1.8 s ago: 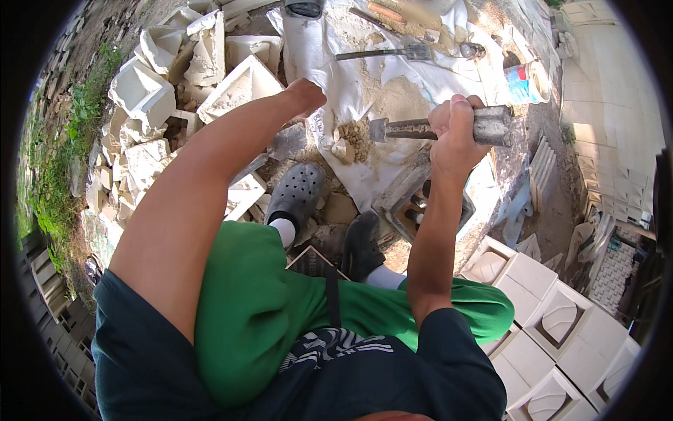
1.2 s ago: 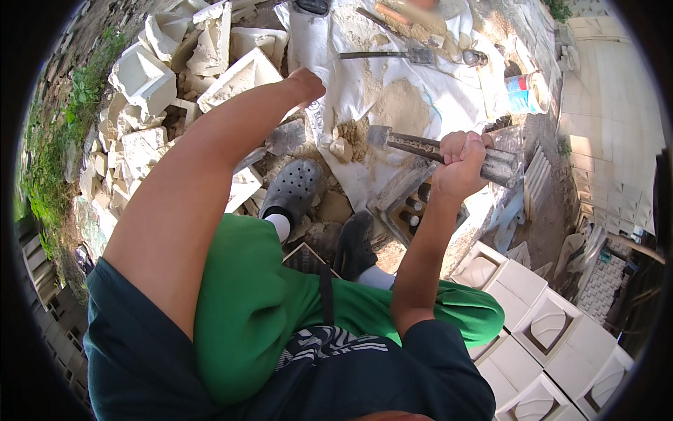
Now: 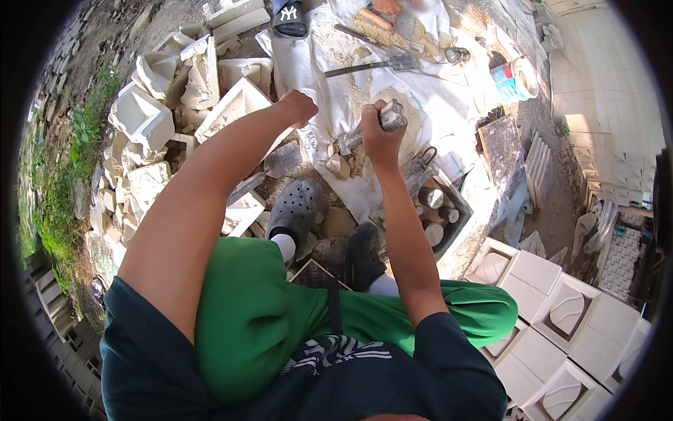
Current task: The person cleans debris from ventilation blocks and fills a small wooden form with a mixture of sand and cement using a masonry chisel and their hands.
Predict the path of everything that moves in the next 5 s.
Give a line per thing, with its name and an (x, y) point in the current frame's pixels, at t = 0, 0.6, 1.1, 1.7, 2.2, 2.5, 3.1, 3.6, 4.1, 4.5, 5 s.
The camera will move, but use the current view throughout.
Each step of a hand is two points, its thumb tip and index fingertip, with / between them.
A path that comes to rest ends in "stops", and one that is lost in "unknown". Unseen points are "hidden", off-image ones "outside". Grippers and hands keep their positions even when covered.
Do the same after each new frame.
long metal chisel (tamping tool): (373, 124) (392, 134) (406, 150) (412, 184) (441, 197) (392, 163) (377, 137) (384, 142) (393, 142) (433, 145) (393, 147)
left hand: (296, 120)/(300, 117) (299, 119)/(299, 112) (317, 127)/(320, 116) (336, 149)/(332, 140) (334, 146)/(338, 133) (332, 146)/(335, 137) (301, 108)/(313, 100) (316, 109)/(322, 107) (333, 167)/(336, 153) (342, 168)/(341, 140) (337, 167)/(334, 150)
right hand: (371, 107)/(375, 122) (384, 117)/(381, 133) (401, 138)/(395, 151) (424, 169)/(422, 183) (450, 184)/(454, 204) (391, 148)/(394, 160) (376, 122)/(378, 133) (384, 127)/(386, 138) (378, 125)/(383, 143) (425, 125)/(426, 146) (376, 129)/(373, 141)

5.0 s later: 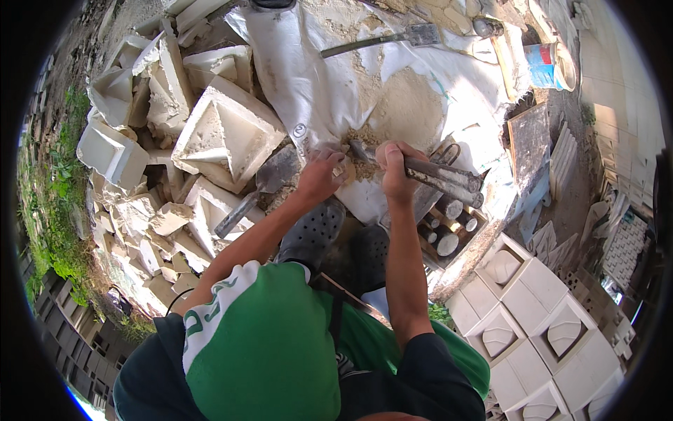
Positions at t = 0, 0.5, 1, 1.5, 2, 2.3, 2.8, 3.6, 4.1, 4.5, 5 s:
long metal chisel (tamping tool): (414, 171) (423, 172) (438, 183) (437, 169) (447, 195) (439, 188) (447, 191) (424, 170) (424, 186) (416, 192) (408, 188)
left hand: (345, 170)/(341, 149) (336, 169)/(335, 151) (335, 168)/(335, 141) (336, 169)/(330, 146) (332, 169)/(330, 147) (329, 174)/(324, 153) (329, 175)/(324, 155) (329, 176)/(324, 156) (329, 175)/(322, 156) (328, 177)/(321, 157) (325, 171)/(323, 152)
right hand: (392, 146)/(389, 161) (404, 153)/(403, 170) (420, 154)/(415, 170) (418, 144)/(412, 161) (420, 169)/(416, 187) (412, 169)/(408, 185) (415, 165)/(415, 186) (401, 152)/(400, 168) (402, 163)/(402, 181) (417, 170)/(414, 194) (405, 165)/(399, 182)

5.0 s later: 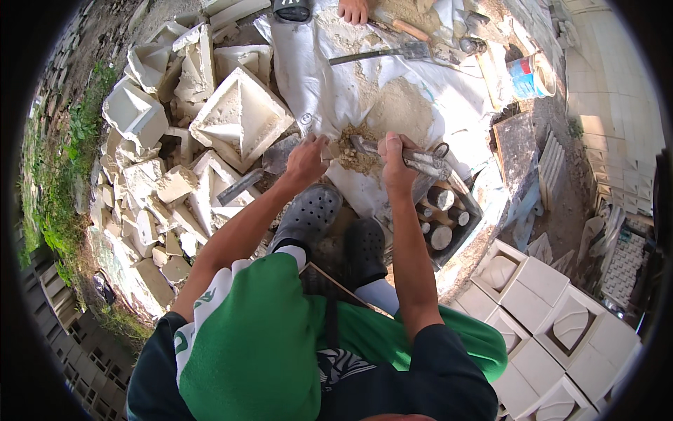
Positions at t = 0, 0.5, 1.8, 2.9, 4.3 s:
long metal chisel (tamping tool): (400, 157) (403, 153) (415, 159) (399, 145) (411, 150)
right hand: (396, 135)/(391, 152) (405, 132)/(403, 151) (417, 133)/(413, 155) (401, 121)/(399, 137) (410, 124)/(408, 146)

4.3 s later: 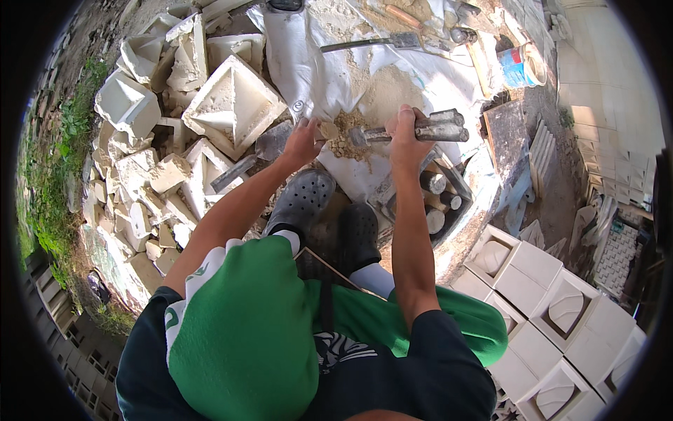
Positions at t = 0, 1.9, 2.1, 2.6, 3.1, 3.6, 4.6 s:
long metal chisel (tamping tool): (408, 132) (401, 139) (435, 142) (427, 138) (416, 133) (412, 138) (413, 150)
left hand: (325, 141)/(321, 122) (332, 156)/(327, 138) (330, 154)/(325, 136) (328, 150)/(323, 132) (328, 147)/(321, 130) (329, 147)/(322, 128) (320, 140)/(315, 121)
right hand: (407, 107)/(404, 128) (397, 120)/(392, 137) (421, 111)/(417, 133) (420, 110)/(413, 128) (409, 105)/(403, 125) (407, 113)/(406, 133) (421, 130)/(412, 139)

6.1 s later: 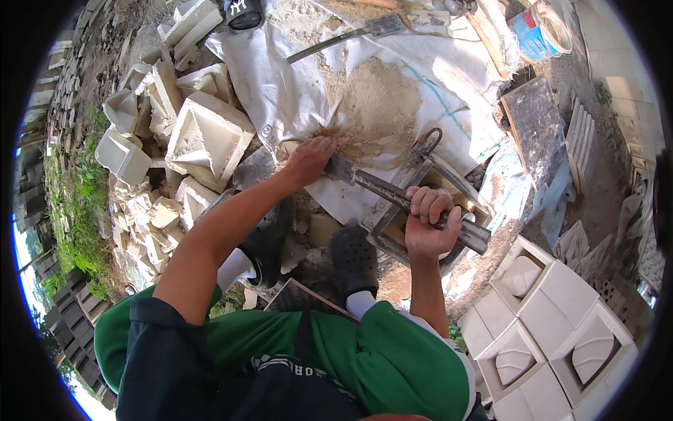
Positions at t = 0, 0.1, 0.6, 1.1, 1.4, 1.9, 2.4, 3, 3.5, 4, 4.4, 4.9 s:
long metal chisel (tamping tool): (408, 202) (416, 198) (451, 202) (467, 197) (469, 200) (455, 201) (442, 209) (426, 233) (378, 160) (350, 158) (338, 160) (348, 172)
left hand: (323, 158)/(336, 141) (322, 158)/(333, 143) (320, 151)/(328, 146) (362, 171)/(369, 161) (374, 162)/(381, 158) (330, 158)/(334, 147) (325, 165)/(334, 153) (179, 124)/(195, 112) (290, 168)/(291, 146) (297, 173)/(294, 153) (294, 171)/(288, 164) (313, 178)/(305, 174)
right hand: (460, 212)/(434, 224) (480, 211)/(450, 222) (513, 230)/(483, 236) (531, 241)/(497, 239) (534, 246)/(501, 242) (515, 233)/(484, 235) (470, 224)/(454, 234) (451, 218)/(447, 238) (393, 115)/(413, 152) (364, 126)/(368, 154) (343, 128)/(355, 155) (349, 137)/(363, 174)

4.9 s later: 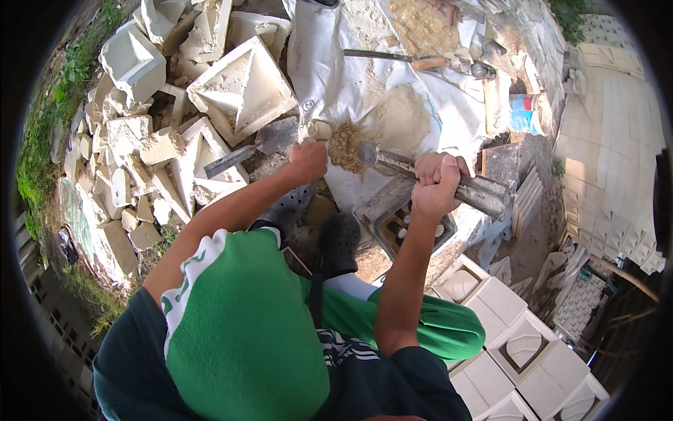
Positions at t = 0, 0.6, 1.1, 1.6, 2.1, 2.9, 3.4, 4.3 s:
long metal chisel (tamping tool): (431, 175) (404, 152) (408, 159) (417, 178) (426, 187) (427, 169) (420, 170) (403, 159)
right hand: (444, 154)/(439, 179) (419, 133)/(417, 155) (416, 140)/(415, 162) (432, 160)/(427, 179) (440, 168)/(435, 188) (432, 146)/(432, 169) (426, 147)/(425, 170) (407, 141)/(406, 158)

